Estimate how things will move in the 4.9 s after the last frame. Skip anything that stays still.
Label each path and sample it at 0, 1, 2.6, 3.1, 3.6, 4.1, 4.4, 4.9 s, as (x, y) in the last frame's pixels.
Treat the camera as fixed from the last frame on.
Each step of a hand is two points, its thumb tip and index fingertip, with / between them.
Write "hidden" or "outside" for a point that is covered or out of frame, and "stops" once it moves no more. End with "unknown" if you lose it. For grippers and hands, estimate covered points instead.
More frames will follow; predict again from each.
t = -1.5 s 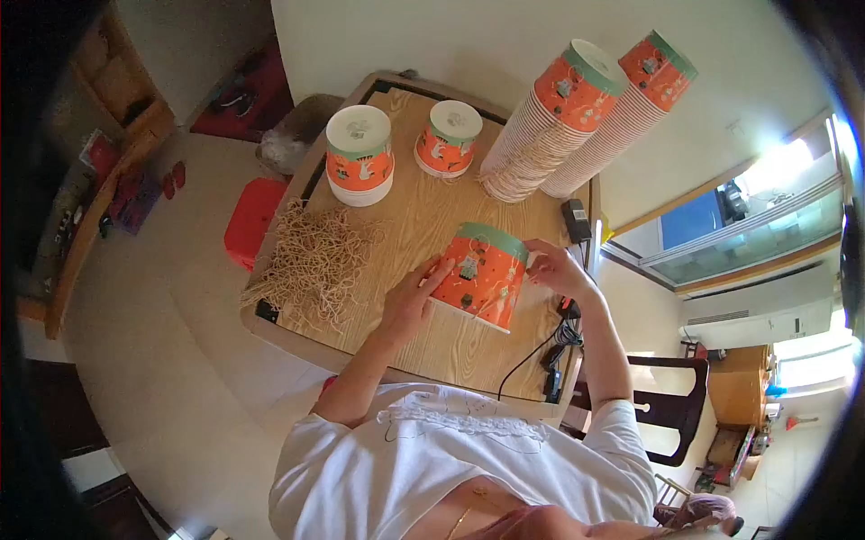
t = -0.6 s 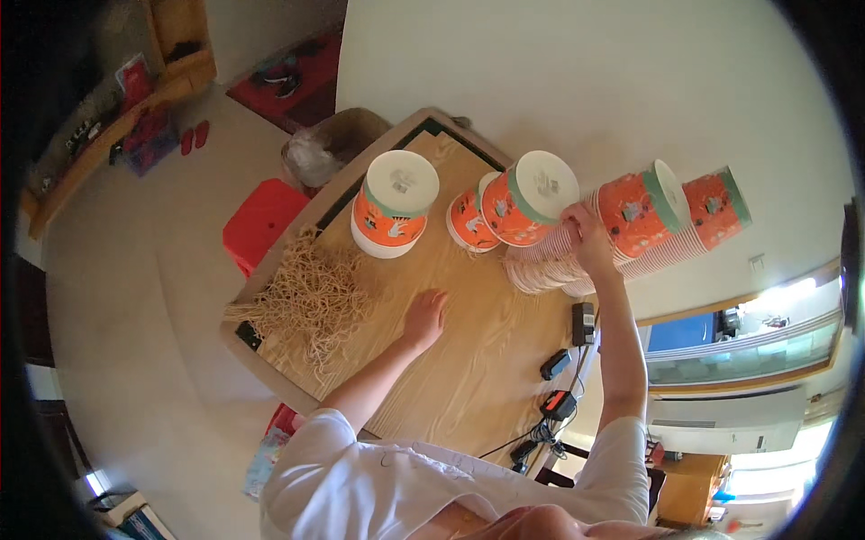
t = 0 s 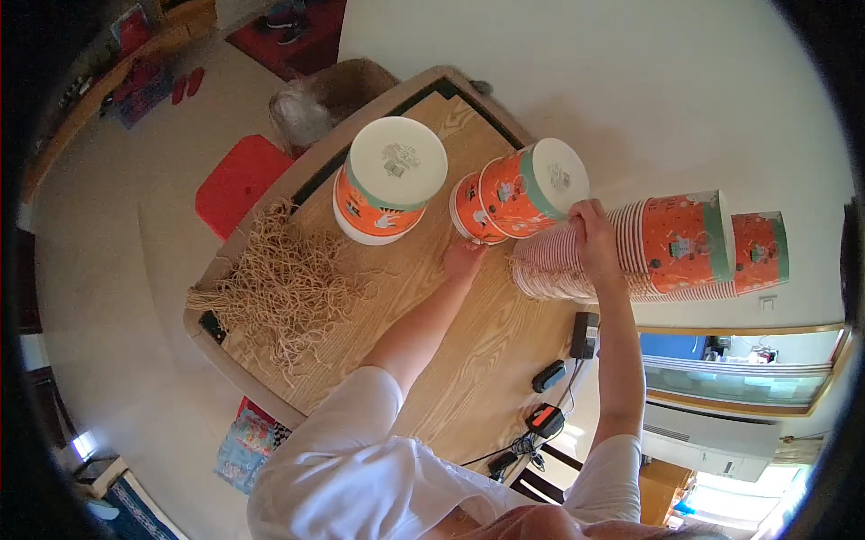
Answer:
orange paper bucket with green band: (532, 188) (524, 198) stops
left hand: (484, 242)/(477, 251) (483, 243)/(477, 248) (460, 254)/(482, 236) (460, 253)/(480, 236) (460, 254)/(481, 237) (459, 255)/(476, 240) (486, 250)/(482, 248) (490, 242)/(485, 244)
right hand: (580, 220)/(578, 214) (559, 231)/(559, 225) (553, 235)/(549, 224) (552, 232)/(547, 224) (546, 245)/(542, 224) (544, 241)/(540, 222) (548, 245)/(543, 223) (548, 247)/(542, 222)

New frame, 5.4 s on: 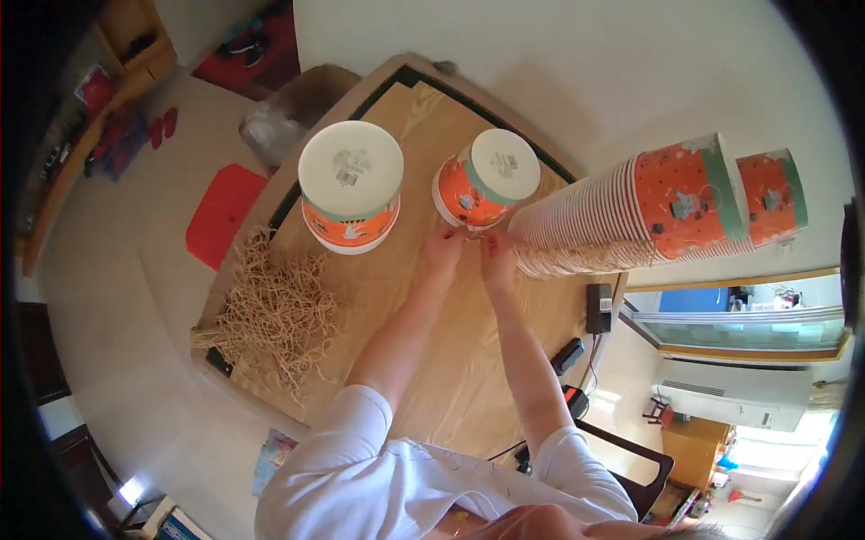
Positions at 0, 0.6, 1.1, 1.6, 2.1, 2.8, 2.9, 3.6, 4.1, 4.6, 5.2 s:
orange paper bucket with green band: (351, 182) (351, 182) (351, 182) (351, 182) (347, 184) (358, 183) (355, 188) (360, 190) (382, 151) (428, 397) (432, 414)
left hand: (458, 229)/(458, 233) (456, 218)/(456, 221) (423, 271)/(420, 267) (333, 286)/(329, 276) (300, 185)/(292, 165) (330, 217)/(328, 215) (344, 226)/(343, 226) (360, 223)/(359, 223) (364, 221)/(360, 222) (385, 388)/(386, 362) (372, 330)/(366, 330)
right hand: (476, 238)/(479, 231) (464, 239)/(466, 235) (481, 260)/(484, 253) (456, 303)/(457, 295) (390, 171)/(398, 154) (416, 168)/(422, 150) (413, 170)/(421, 146) (382, 207)/(386, 195) (528, 201)/(542, 180) (486, 407)/(479, 405) (466, 267)/(467, 262)

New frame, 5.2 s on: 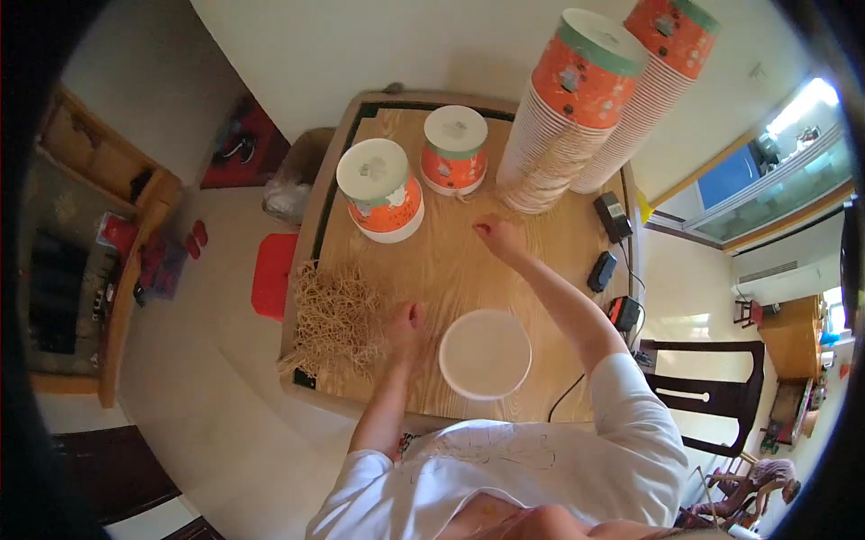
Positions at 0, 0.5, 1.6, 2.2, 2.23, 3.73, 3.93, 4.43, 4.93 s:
piece of tan twine: hidden hidden hidden hidden hidden (381, 286) (347, 279) (394, 342) (456, 414)
left hand: (421, 306)/(417, 309) (450, 271)/(448, 266) unknown
right hand: (476, 228)/(477, 225) (460, 197)/(465, 194) (459, 192)/(463, 190) (462, 199)/(465, 191) (463, 201)/(466, 193) (565, 298)/(562, 286) (584, 304)/(582, 291) (504, 377)/(503, 359) (481, 415)/(475, 408)

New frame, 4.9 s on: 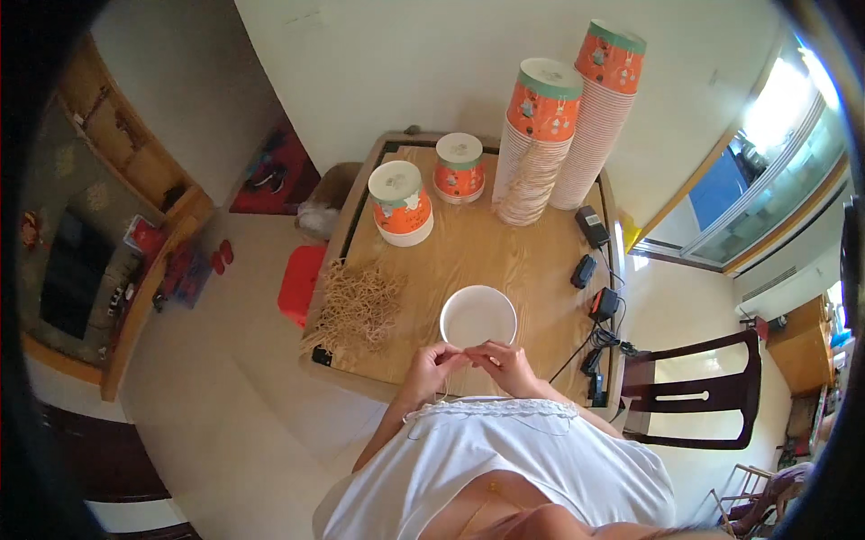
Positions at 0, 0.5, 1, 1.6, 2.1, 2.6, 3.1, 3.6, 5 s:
orange paper bucket with green band: (478, 320) (478, 320) (478, 320) (478, 320) (478, 320) (472, 341) (457, 362) stops
piece of tan twine: (453, 362) (464, 339) (466, 342) (477, 345) (482, 342) (392, 319) (470, 334) stops
left hand: (463, 357)/(465, 356) (461, 339)/(461, 341) (461, 342)/(461, 344) (476, 346)/(475, 349) (482, 345)/(479, 344) (383, 316)/(383, 317) (471, 333)/(469, 336) stops
right hand: (474, 361)/(469, 354) (481, 334)/(483, 343) (484, 339)/(485, 341) (493, 350)/(491, 333) (490, 341)/(492, 343) (495, 312)/(485, 290) (494, 354)/(495, 324) (485, 334)/(481, 323) (481, 329)/(476, 327)

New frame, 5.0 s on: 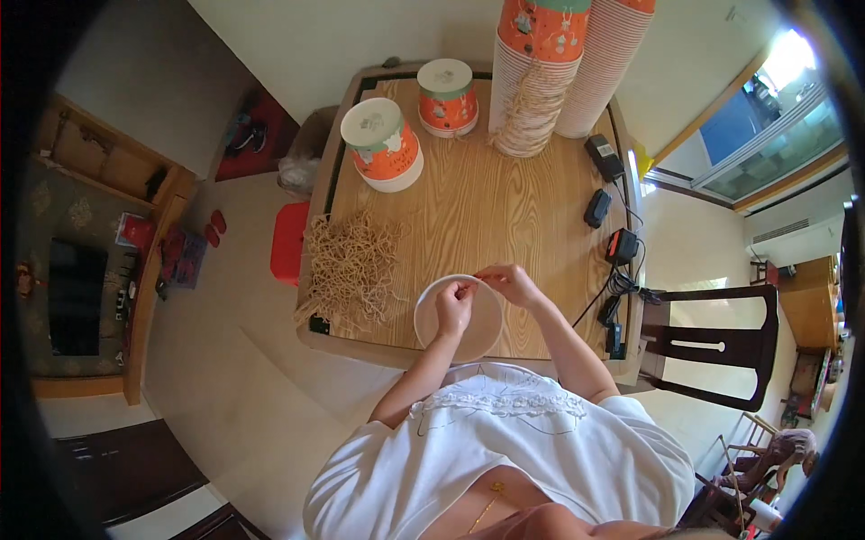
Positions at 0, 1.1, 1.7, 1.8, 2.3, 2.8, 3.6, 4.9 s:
orange paper bucket with green band: (459, 319) (497, 322) (497, 324) (498, 325) (502, 322) (493, 320) (493, 326) (500, 326)
piece of tan twine: (474, 279) (429, 301) (425, 304) (425, 305) (472, 281) (479, 266) (475, 273) (478, 280)
left hand: (472, 286)/(471, 289) (487, 274)/(489, 275) (483, 279)/(484, 283) (482, 278)/(483, 280) (474, 287)/(470, 278) (474, 276)/(474, 272) (474, 288)/(477, 282) (471, 279)/(476, 279)
right hand: (486, 281)/(480, 278) (487, 263)/(485, 261) (486, 267)/(480, 263) (483, 276)/(477, 271) (485, 271)/(491, 267) (481, 264)/(488, 265) (479, 270)/(486, 269) (489, 284)/(485, 276)

